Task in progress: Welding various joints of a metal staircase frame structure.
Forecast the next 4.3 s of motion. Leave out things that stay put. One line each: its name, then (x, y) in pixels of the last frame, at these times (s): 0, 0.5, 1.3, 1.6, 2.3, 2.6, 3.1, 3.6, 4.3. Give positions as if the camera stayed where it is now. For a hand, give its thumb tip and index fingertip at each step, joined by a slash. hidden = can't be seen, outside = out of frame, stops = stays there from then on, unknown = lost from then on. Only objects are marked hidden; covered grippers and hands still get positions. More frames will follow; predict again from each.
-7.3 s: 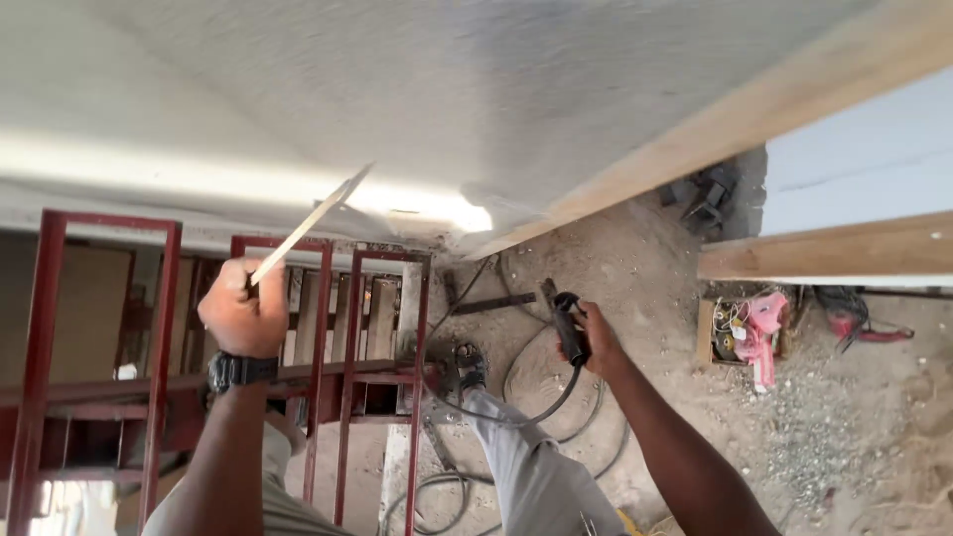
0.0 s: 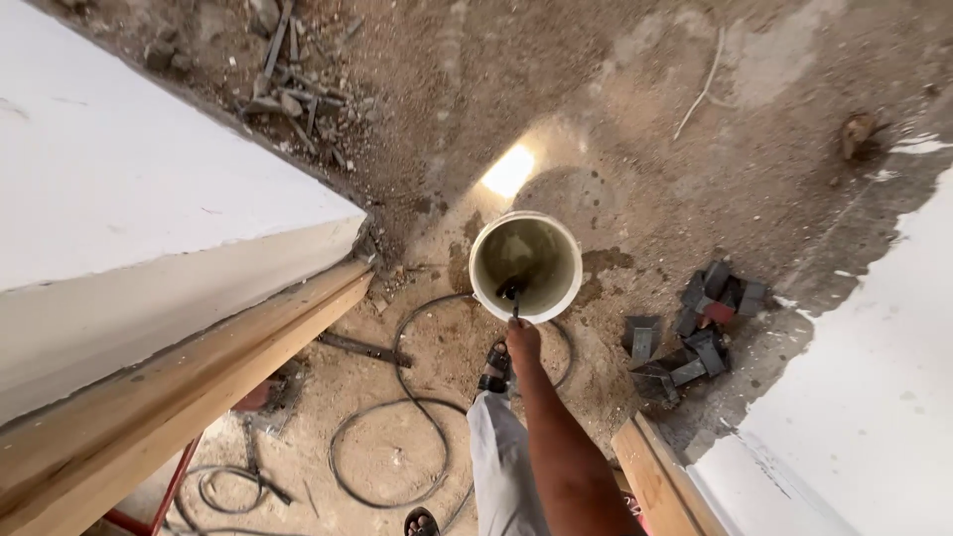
black electrode holder with cable: (514, 290) (519, 305) outside outside outside outside (454, 532) outside outside
right hand: (509, 319)/(505, 323) (532, 346)/(528, 347) outside outside outside outside outside/(436, 519) outside outside

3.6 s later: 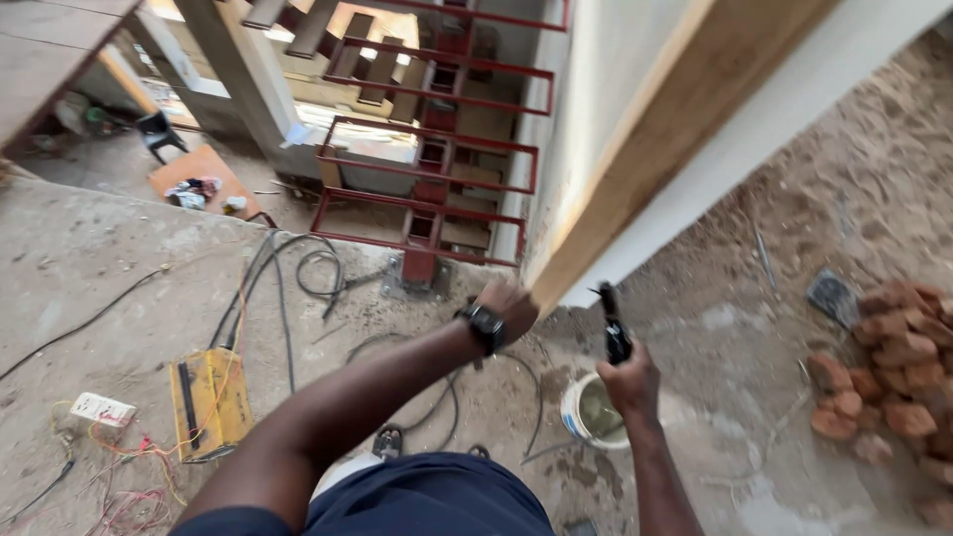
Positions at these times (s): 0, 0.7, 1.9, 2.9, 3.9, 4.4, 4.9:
black electrode holder with cable: (614, 328) (620, 345) (608, 370) (627, 401) (582, 382) (541, 359) (511, 313)
thin welding rod: hidden hidden (527, 319) (548, 331) (544, 306) (535, 269) (503, 244)
thin welding rod: hidden hidden (524, 314) (431, 297) (279, 305) (230, 395) (223, 327)
left hand: (521, 313)/(513, 315) (550, 269)/(535, 266) (484, 319)/(484, 317) (504, 320)/(496, 314) (271, 328)/(253, 336) (216, 414)/(199, 424) (204, 344)/(200, 354)
right hand: (605, 362)/(626, 346) (613, 373)/(631, 366) (609, 405)/(605, 392) (623, 428)/(613, 403) (579, 389)/(571, 389) (521, 366)/(536, 365) (491, 311)/(507, 320)

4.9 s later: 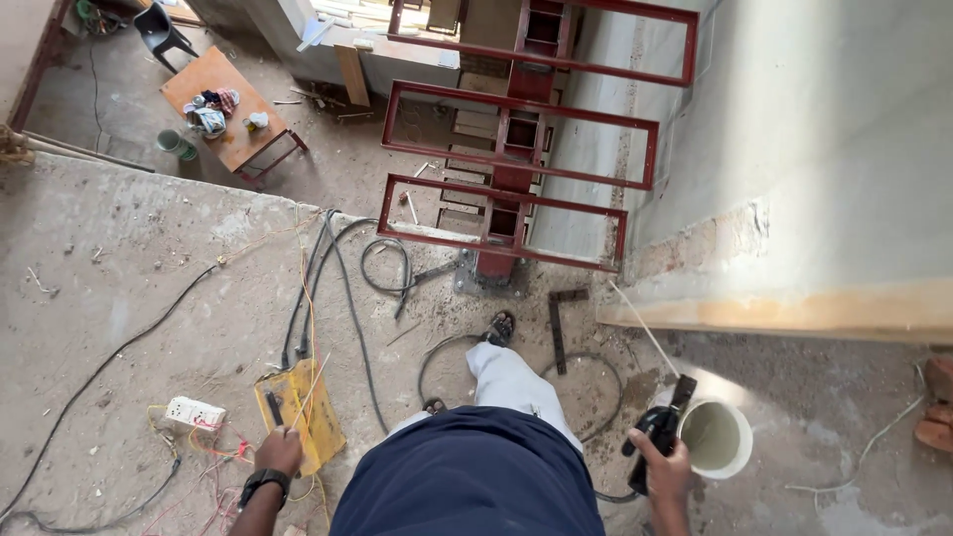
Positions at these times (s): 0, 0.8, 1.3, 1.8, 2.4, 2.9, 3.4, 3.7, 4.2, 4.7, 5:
black electrode holder with cable: (658, 432) (624, 262) (681, 268) (684, 271) (751, 117) (717, 47) (670, 32) (644, 23) (615, 28) stops
thin welding rod: (643, 328) (557, 198) (643, 193) (645, 190) (692, 32) outside outside outside outside stops
thin welding rod: (308, 393) (342, 377) (363, 367) (330, 272) (402, 60) outside outside outside outside outside outside
left hand: (294, 422)/(290, 425) (365, 476)/(359, 488) (354, 401)/(347, 404) (330, 310)/(318, 321) (401, 87)/(390, 96) outside outside outside outside stops
right hand: (635, 431)/(648, 432) (609, 293)/(639, 269) (654, 286)/(685, 283) (654, 286)/(689, 282) (714, 134)/(755, 118) (696, 73)/(728, 42) unknown

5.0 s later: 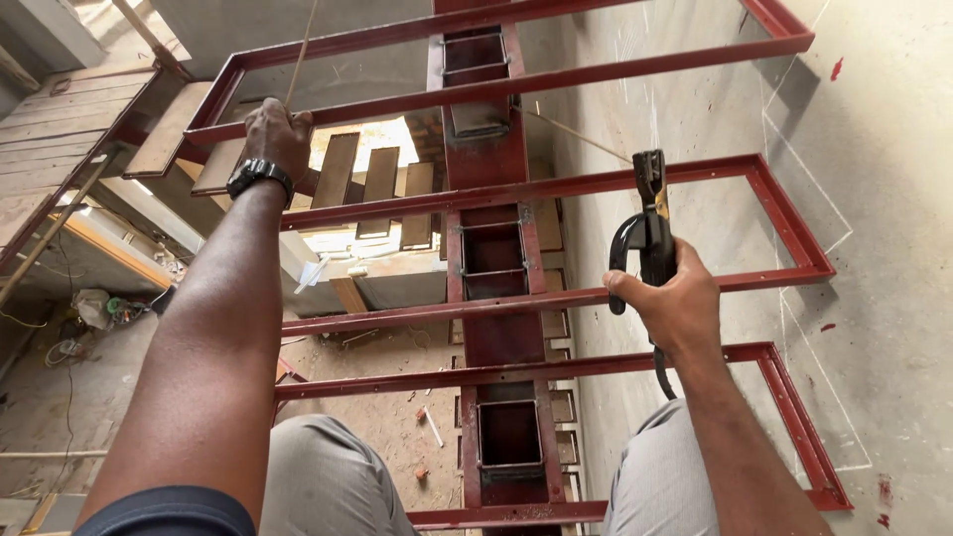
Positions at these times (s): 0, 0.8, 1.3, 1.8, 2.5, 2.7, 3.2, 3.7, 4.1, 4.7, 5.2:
black electrode holder with cable: (649, 235) (621, 246) (586, 244) (666, 237) (643, 230) (644, 231) (648, 230) (658, 237) (661, 240) stops
thin welding rod: (575, 134) (559, 142) (529, 147) (607, 124) (572, 132) (575, 133) (578, 135) (586, 136) (591, 139) stops
thin welding rod: (302, 51) (304, 61) (304, 69) (304, 72) (220, 145) (208, 183) (217, 186) (204, 191) (198, 194) (183, 198) (182, 201)
left hand: (304, 113)/(288, 121) (307, 117)/(289, 121) (310, 116)/(291, 120) (311, 115)/(289, 117) (45, 88)/(72, 61) (57, 144)/(90, 123) (46, 134)/(97, 110) (8, 136)/(85, 124) (14, 132)/(68, 123) outside/(50, 129) outside/(50, 130)
right hand: (615, 276)/(649, 251) (593, 289)/(642, 251) (575, 299)/(630, 235) (638, 258)/(652, 253) (598, 281)/(641, 250) (602, 279)/(642, 250) (608, 278)/(645, 251) (627, 268)/(642, 261) (635, 264)/(643, 258) (634, 264)/(643, 259) (642, 261)/(647, 259)

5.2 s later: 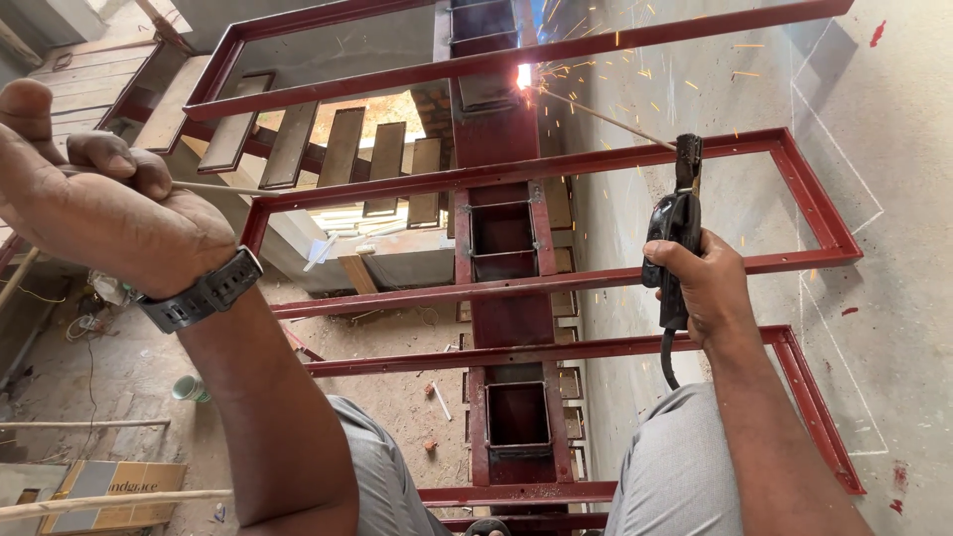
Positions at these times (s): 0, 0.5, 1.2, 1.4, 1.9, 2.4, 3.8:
black electrode holder with cable: (677, 226) (669, 240) (670, 237) (670, 237) (668, 238) (643, 223) (624, 226)
thin welding rod: (606, 118) (596, 125) (596, 125) (600, 130) (597, 126) (575, 126) (557, 131)
thin welding rod: (179, 185) (123, 186) (113, 187) (114, 189) (115, 192) (110, 192) (108, 197)
left hand: outside/(39, 112) outside/(48, 137) outside/(45, 140) outside/(44, 141) outside/(43, 139) outside/(22, 134) outside/(41, 138)
right hand: (654, 246)/(658, 243) (646, 254)/(651, 249) (645, 254)/(652, 250) (646, 255)/(653, 250) (640, 258)/(651, 252) (602, 276)/(650, 231) (590, 289)/(638, 234)

